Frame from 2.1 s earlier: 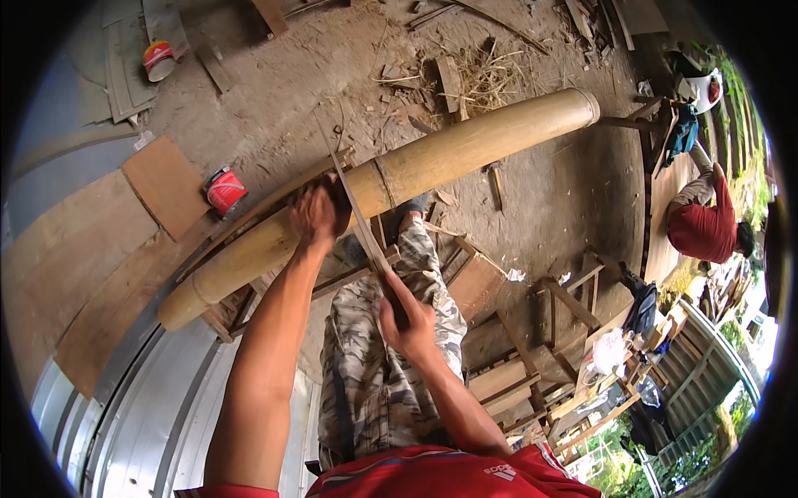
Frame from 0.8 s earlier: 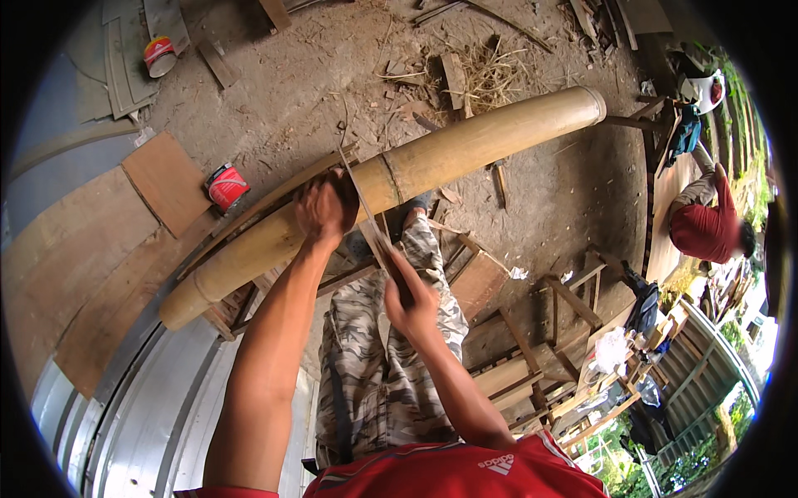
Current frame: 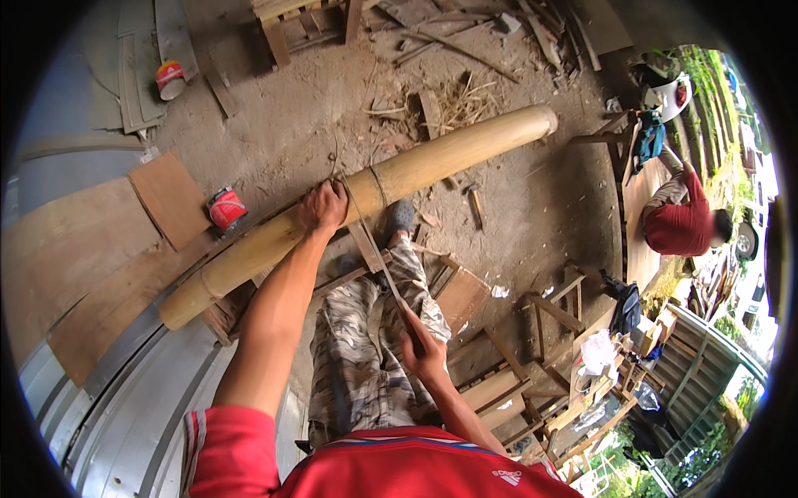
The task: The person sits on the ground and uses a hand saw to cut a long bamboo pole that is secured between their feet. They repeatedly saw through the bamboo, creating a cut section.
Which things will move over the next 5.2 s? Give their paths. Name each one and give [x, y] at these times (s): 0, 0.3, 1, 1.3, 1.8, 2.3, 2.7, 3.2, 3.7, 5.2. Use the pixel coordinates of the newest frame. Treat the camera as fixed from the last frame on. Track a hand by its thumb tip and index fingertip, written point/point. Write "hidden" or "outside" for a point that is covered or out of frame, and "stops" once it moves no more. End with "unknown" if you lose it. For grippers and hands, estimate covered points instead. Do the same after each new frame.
long bamboo pole: [355, 197] [350, 187] [338, 188] [336, 218] [410, 223] [440, 166] [425, 132] [399, 145] [424, 187] [424, 187]
hand saw with wooden handle: [383, 265] [467, 307] [399, 196] [577, 229] [602, 186] [573, 183] [561, 169] [512, 159] [460, 138] [387, 242]
left hand: [337, 181]/[330, 187] [344, 221]/[324, 174] [326, 232]/[315, 184] [347, 259]/[334, 206] [478, 235]/[464, 186] [500, 168]/[494, 129] [463, 132]/[470, 103] [427, 149]/[429, 120] [402, 184]/[387, 186] [401, 316]/[410, 305]
right hand: [405, 336]/[411, 312] [473, 390]/[486, 371] [400, 269]/[393, 254] [576, 270]/[575, 258] [603, 233]/[602, 225] [568, 236]/[568, 224] [552, 218]/[553, 206] [514, 202]/[512, 193] [469, 165]/[463, 162] [403, 258]/[401, 252]

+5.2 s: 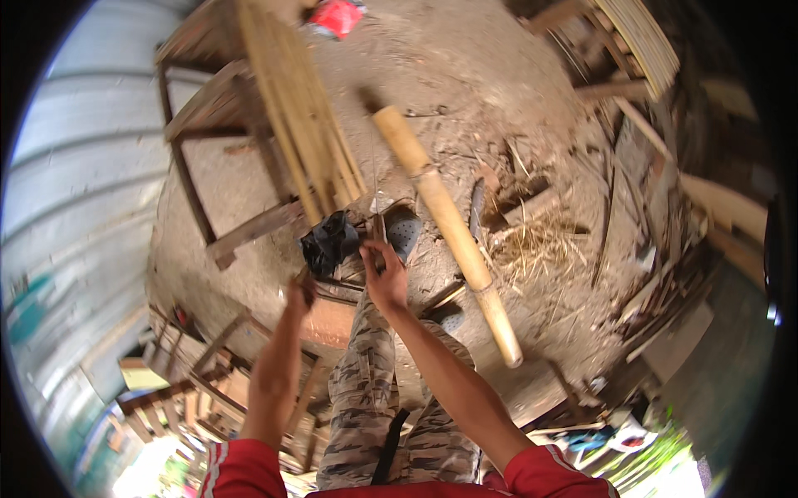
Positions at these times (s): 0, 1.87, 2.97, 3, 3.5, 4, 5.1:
long bamboo pole: [454, 230] [454, 230] [454, 230] [454, 230] [452, 242] [468, 239] [515, 177]
hand saw with wooden handle: [378, 222] [535, 368] [525, 403] [526, 402] [531, 394] [516, 390] [525, 349]
machete with wooden handle: [476, 212] [469, 302] [443, 332] [444, 331] [468, 340] stops
left hand: [291, 269]/[308, 275] [451, 309]/[448, 300] [428, 309]/[437, 306] [431, 311]/[440, 308] [443, 263]/[466, 271] [444, 253]/[481, 255] [497, 182]/[530, 180]
right hand: [364, 251]/[370, 245] [518, 378]/[509, 378] [519, 404]/[515, 398] [520, 403]/[515, 398] [520, 398]/[516, 392] [507, 405]/[503, 397] [512, 364]/[505, 360]

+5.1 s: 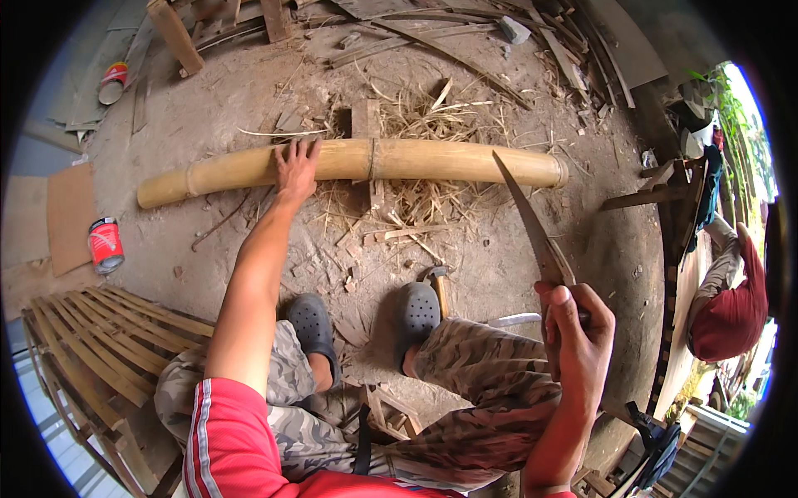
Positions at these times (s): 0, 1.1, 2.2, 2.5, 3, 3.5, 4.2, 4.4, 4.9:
long bamboo pole: [343, 159] [349, 159] [352, 204] [374, 215] [362, 215] [352, 222] [361, 229] [374, 232] [362, 232]
hand saw with wooden handle: [540, 243] [406, 115] [415, 151] [441, 154] [425, 150] [413, 155] [420, 162] [435, 166] [420, 167]
thick wooden block: [367, 137] [369, 144] [345, 211] [332, 222] [333, 233] [333, 233] [388, 239] [383, 239] [390, 230]
left hand: [308, 182]/[318, 137] [394, 198]/[365, 201] [362, 267]/[345, 273] [355, 279]/[335, 289] [301, 251]/[292, 196] [302, 252]/[255, 247] [400, 290]/[359, 273] [399, 288]/[361, 277] [414, 276]/[374, 269]
right hand: [557, 286]/[544, 296] [405, 181]/[404, 136] [418, 234]/[413, 189] [445, 245]/[442, 202] [434, 236]/[429, 197] [422, 240]/[418, 201] [436, 245]/[427, 207] [450, 250]/[440, 210] [433, 248]/[428, 212]

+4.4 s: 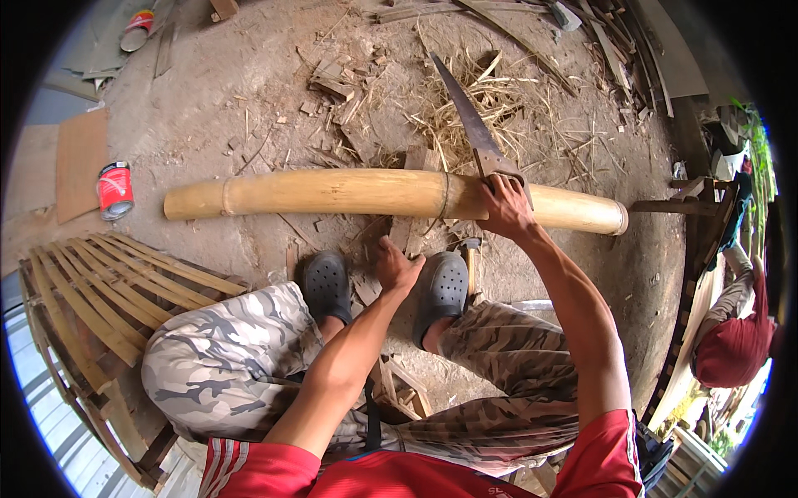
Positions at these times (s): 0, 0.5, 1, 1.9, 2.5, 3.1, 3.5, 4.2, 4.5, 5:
long bamboo pole: [405, 193] [393, 192] [390, 187] stops
hand saw with wooden handle: [478, 133] [463, 132] [455, 118] [513, 182] [520, 306] [444, 301] [399, 262] [399, 263] [397, 247] [395, 214]
left hand: [424, 256]/[385, 240] [441, 245]/[400, 233] [444, 249]/[407, 236] [339, 221]/[355, 166] [350, 218]/[351, 166] [367, 221]/[357, 166] [384, 192]/[354, 166] [385, 176]/[366, 170] [380, 174]/[365, 168] [380, 179]/[365, 175]
right hand: [483, 222]/[479, 179] [467, 218]/[466, 179] [463, 210]/[459, 171] [504, 275]/[500, 254] [500, 374]/[506, 355] [441, 377]/[473, 344] [403, 322]/[424, 294] [397, 335]/[415, 306] [392, 307]/[411, 279] [393, 275]/[407, 248]

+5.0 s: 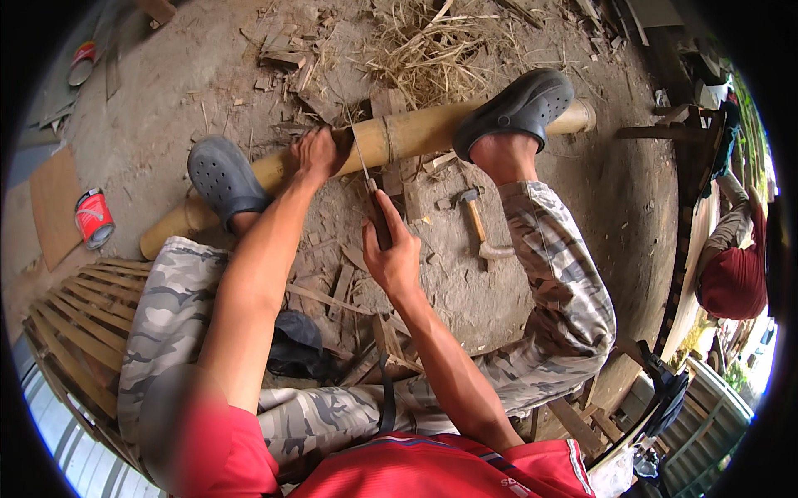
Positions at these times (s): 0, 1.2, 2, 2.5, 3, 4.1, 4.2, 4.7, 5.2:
hand saw with wooden handle: [364, 168] [377, 227] [376, 218] [372, 207] [380, 223] [363, 131] [358, 132] [351, 141] [353, 159]
left hand: [347, 138]/[331, 137] [348, 132]/[327, 125] [350, 137]/[330, 125] [337, 140]/[329, 127] [350, 131]/[336, 125] [361, 139]/[348, 130] [361, 139]/[344, 136] [334, 137]/[329, 130] [342, 137]/[330, 132]
right hand: [372, 230]/[383, 200] [391, 298]/[400, 259] [388, 294]/[398, 260] [386, 282]/[394, 245] [394, 299]/[400, 262] [374, 199]/[380, 162] [371, 212]/[378, 172] [368, 210]/[374, 170] [373, 235]/[375, 192]

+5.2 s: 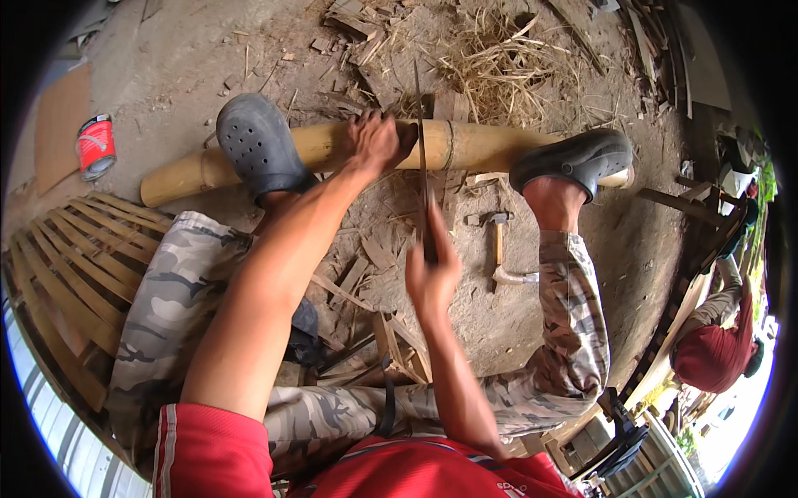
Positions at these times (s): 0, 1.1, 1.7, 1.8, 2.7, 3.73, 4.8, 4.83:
long bamboo pole: [409, 144] [420, 149] [412, 146] [428, 148] [424, 147] [426, 148] [400, 149] [407, 150]
hand saw with wooden handle: [423, 162] [438, 239] [423, 137] [438, 120] [435, 116] [440, 120] [417, 220] [423, 237]
left hand: [406, 131]/[392, 120] [415, 128]/[401, 114] [402, 131]/[391, 119] [424, 137]/[410, 140] [409, 133]/[407, 130] [416, 129]/[411, 134] [395, 131]/[378, 117] [401, 133]/[383, 117]
right hand: [422, 244]/[437, 203] [430, 328]/[447, 290] [425, 223]/[439, 184] [432, 195]/[446, 159] [431, 209]/[445, 172] [438, 206]/[454, 171] [415, 284]/[430, 237] [418, 301]/[434, 253]

